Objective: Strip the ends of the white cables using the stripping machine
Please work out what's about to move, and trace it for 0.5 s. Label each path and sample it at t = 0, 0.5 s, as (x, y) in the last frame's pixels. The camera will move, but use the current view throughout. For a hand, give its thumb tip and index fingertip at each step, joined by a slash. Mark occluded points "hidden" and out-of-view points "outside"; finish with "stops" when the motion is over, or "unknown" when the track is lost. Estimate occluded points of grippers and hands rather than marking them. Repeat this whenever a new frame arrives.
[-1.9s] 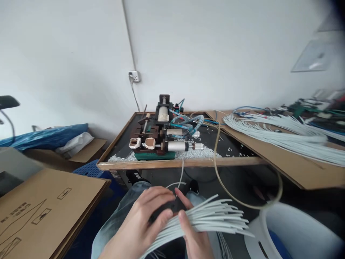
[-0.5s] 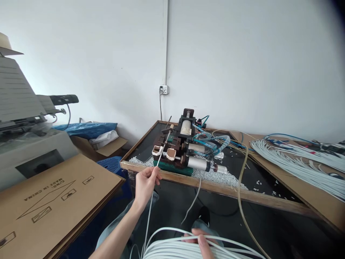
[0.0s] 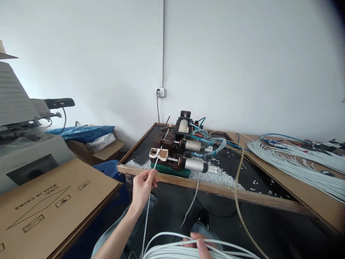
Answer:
single white cable: (154, 168) (185, 214)
left hand: (157, 168)/(158, 174) (176, 243)/(185, 227)

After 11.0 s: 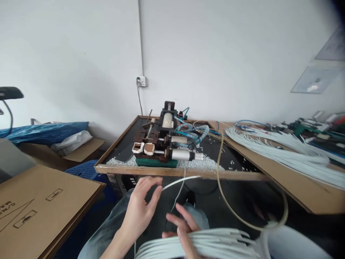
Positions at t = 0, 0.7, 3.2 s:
bundle of white cables: (194, 243) (200, 235) (203, 237)
single white cable: hidden (187, 215) (148, 172)
left hand: (159, 186)/(162, 183) (170, 218)/(174, 222) (146, 183)/(147, 179)
right hand: (182, 220)/(177, 205) (179, 219)/(175, 211) (188, 219)/(179, 218)

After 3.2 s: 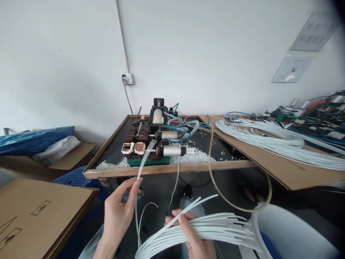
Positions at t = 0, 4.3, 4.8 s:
left hand: (138, 184)/(140, 179) (137, 173)/(139, 176) (134, 174)/(137, 177)

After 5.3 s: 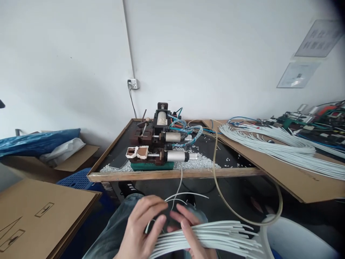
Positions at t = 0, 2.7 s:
left hand: (163, 216)/(169, 206) (180, 235)/(187, 234)
right hand: (185, 216)/(178, 207) (182, 217)/(179, 199)

